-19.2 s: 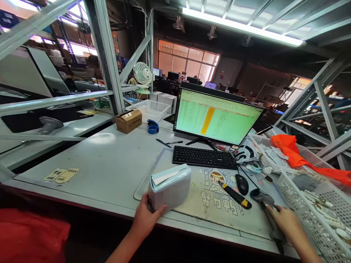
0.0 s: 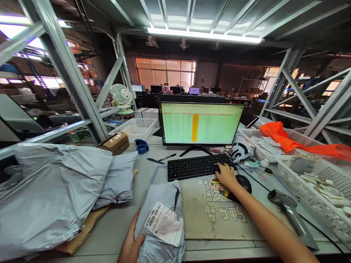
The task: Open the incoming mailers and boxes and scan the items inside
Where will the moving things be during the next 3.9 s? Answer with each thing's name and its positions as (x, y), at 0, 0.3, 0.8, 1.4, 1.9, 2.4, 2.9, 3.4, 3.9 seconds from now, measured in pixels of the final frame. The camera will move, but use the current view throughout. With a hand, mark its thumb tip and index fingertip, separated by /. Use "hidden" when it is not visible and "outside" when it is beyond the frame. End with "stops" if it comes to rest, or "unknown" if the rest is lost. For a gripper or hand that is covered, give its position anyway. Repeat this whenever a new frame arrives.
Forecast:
black and yellow utility knife: (230, 196) (230, 196) (237, 199) (207, 208) (205, 216) (242, 178) (240, 201) stops
gray poly mailer with white label: (161, 223) (161, 223) (184, 198) (191, 210) (189, 214) (186, 218) (179, 250) (175, 233) (176, 239)
left hand: (141, 227)/(139, 208) (143, 226)/(142, 209) (172, 204)/(178, 190) (182, 202)/(182, 208) (181, 213)/(182, 219) (176, 219)/(177, 226) (191, 221)/(188, 223) (177, 229)/(182, 232) (162, 190)/(161, 194)
right hand: (216, 172)/(216, 165) (217, 174)/(219, 167) (235, 203)/(233, 196) (209, 215)/(202, 203) (208, 225)/(200, 211) (239, 180)/(236, 177) (211, 249)/(203, 245) outside (220, 262)/outside

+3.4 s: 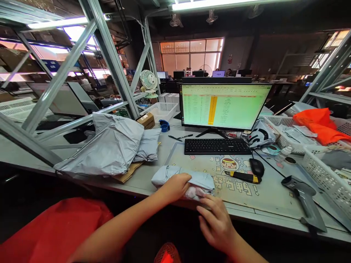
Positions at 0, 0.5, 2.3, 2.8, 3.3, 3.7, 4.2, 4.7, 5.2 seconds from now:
gray poly mailer with white label: (185, 183) (186, 186) outside hidden hidden hidden hidden hidden hidden
cream garment in frosted bag: hidden hidden hidden hidden (198, 172) (208, 182) (209, 182) (214, 187) (219, 195)
left hand: (187, 182)/(190, 185) (177, 155)/(177, 158) unknown
right hand: (206, 211)/(199, 205) (216, 205)/(215, 209) unknown

